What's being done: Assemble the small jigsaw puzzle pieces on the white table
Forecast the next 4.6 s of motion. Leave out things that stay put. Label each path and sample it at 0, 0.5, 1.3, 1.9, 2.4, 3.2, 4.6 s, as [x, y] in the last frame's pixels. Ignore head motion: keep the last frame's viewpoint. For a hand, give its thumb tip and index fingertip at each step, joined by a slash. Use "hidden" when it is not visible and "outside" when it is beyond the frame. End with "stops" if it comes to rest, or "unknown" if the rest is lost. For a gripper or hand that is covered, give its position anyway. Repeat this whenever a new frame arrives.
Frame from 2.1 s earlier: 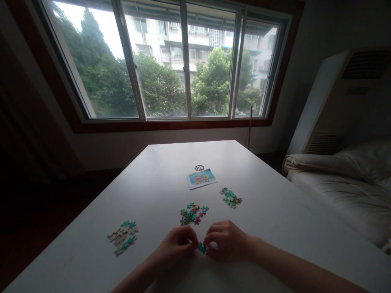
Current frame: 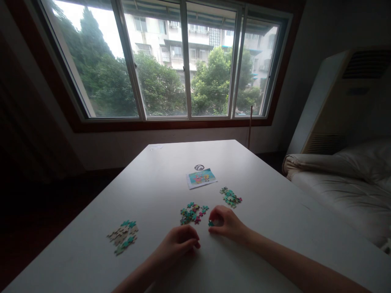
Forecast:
teal jigsaw piece: [211, 223] [215, 208] [204, 209] stops
teal jigsaw piece: [132, 224] [132, 224] [132, 224] [132, 224] [134, 221] [168, 216] [201, 247]
left hand: [202, 241]/[198, 241] [202, 241]/[198, 242] [195, 249]/[195, 248] [125, 226]/[138, 220] [129, 228]/[135, 225] [166, 215]/[165, 217] [200, 248]/[199, 249]
right hand: [212, 231]/[211, 223] [217, 204]/[216, 204] [219, 215]/[213, 213] [217, 220]/[210, 219] [217, 219]/[210, 219] [217, 219]/[210, 219] [204, 256]/[205, 247]

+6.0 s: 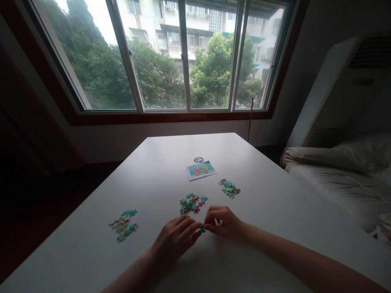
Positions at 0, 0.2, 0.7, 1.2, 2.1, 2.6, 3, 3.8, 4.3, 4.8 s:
teal jigsaw piece: [202, 229] [203, 225] [226, 182] [230, 186] stops
teal jigsaw piece: [133, 212] [133, 212] [133, 212] [133, 212] [134, 212] [134, 213] [139, 212] [147, 210] [184, 215] [199, 221]
left hand: [198, 231]/[202, 228] [197, 230]/[202, 224] [194, 228]/[200, 226] [194, 228]/[199, 227] [157, 217]/[157, 216] [125, 232]/[126, 229] [127, 230]/[127, 230] [147, 212]/[142, 212] [188, 214]/[185, 213] [199, 225]/[197, 221]
right hand: [204, 228]/[207, 229] [205, 224]/[208, 227] [223, 182]/[224, 185] [233, 180]/[234, 183] [208, 222]/[212, 225] [208, 222]/[211, 226] [208, 223]/[212, 226] [208, 224]/[212, 226] [208, 219]/[209, 220] [205, 227]/[202, 221]

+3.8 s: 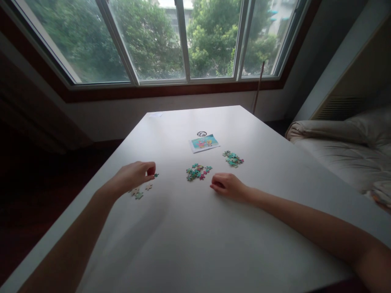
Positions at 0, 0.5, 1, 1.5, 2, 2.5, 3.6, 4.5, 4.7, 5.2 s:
teal jigsaw piece: [155, 175] [190, 178] [204, 183] [208, 187] [208, 185] [209, 186] [189, 171] [184, 175] stops
left hand: [155, 177]/[151, 177] [194, 178]/[191, 178] [205, 186]/[203, 184] [208, 192]/[207, 188] [206, 185]/[206, 189] [206, 187]/[206, 191] [191, 170]/[188, 174] [145, 178]/[144, 176] [148, 188]/[147, 184] [149, 188]/[147, 187]
right hand: [213, 187]/[216, 189] [213, 183]/[214, 184] [210, 188]/[208, 184] [211, 186]/[212, 186] stops

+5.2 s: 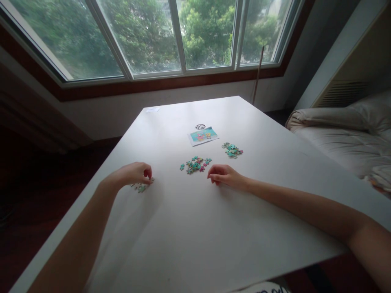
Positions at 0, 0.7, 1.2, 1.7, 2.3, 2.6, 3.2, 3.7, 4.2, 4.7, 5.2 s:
tan-backed olive jigsaw piece: [151, 180] [158, 173] [206, 179] [205, 181] [206, 182] [206, 182] [205, 181] [207, 181] [198, 185] [179, 199] [161, 212]
left hand: [150, 181]/[148, 180] [160, 173]/[157, 174] [200, 182]/[203, 182] [201, 185]/[202, 187] [206, 187]/[205, 181] [205, 186]/[205, 182] [204, 184]/[204, 181] [206, 186]/[205, 182] [200, 188]/[198, 185] [186, 199]/[182, 195] [172, 209]/[170, 204]
right hand: [209, 178]/[210, 179] [209, 178]/[210, 179] [209, 176]/[209, 178] [208, 182]/[209, 183] [208, 181]/[210, 183] [209, 181]/[211, 183] [207, 184]/[210, 185] [208, 181]/[210, 182] [202, 183]/[205, 186] [186, 194]/[191, 195] [173, 206]/[180, 204]

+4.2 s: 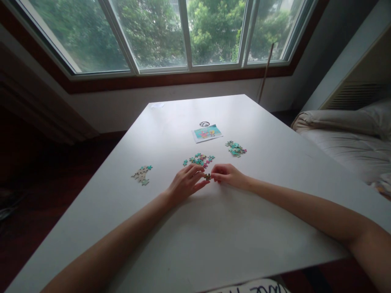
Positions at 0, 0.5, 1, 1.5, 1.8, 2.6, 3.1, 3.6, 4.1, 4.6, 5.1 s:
tan-backed olive jigsaw piece: [208, 177] [194, 186] [181, 194] [205, 183] [204, 182] [204, 182] [222, 153] [232, 150] [228, 152] stops
left hand: [208, 181]/[205, 178] [194, 190]/[191, 187] [181, 198]/[179, 193] [204, 186]/[202, 182] [203, 186]/[202, 182] [202, 186]/[201, 182] [198, 186]/[200, 182] [195, 186]/[198, 184] [188, 181]/[187, 182] [130, 174]/[130, 169] [128, 186]/[129, 181]
right hand: [210, 176]/[212, 179] [195, 185]/[199, 187] [182, 195]/[189, 194] [206, 184]/[209, 184] [206, 183]/[208, 183] [206, 182]/[209, 182] [224, 152]/[225, 153] [231, 148]/[232, 149] [208, 179]/[216, 183] [208, 178]/[216, 182] [205, 180]/[213, 184]

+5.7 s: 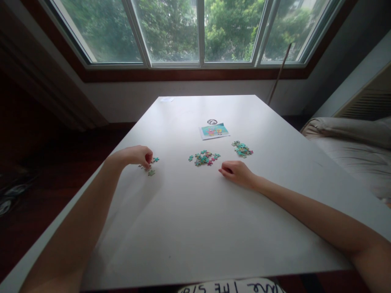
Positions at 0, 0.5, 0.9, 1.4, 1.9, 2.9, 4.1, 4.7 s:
tan-backed green jigsaw piece: [149, 166] [160, 158] [217, 174] stops
left hand: [147, 167]/[146, 165] [161, 156]/[162, 159] [214, 179]/[215, 178] stops
right hand: [221, 170]/[228, 175] [221, 171]/[228, 175] [221, 174]/[222, 176] [219, 177]/[219, 178] [219, 178]/[221, 179] [219, 177]/[220, 178] stops

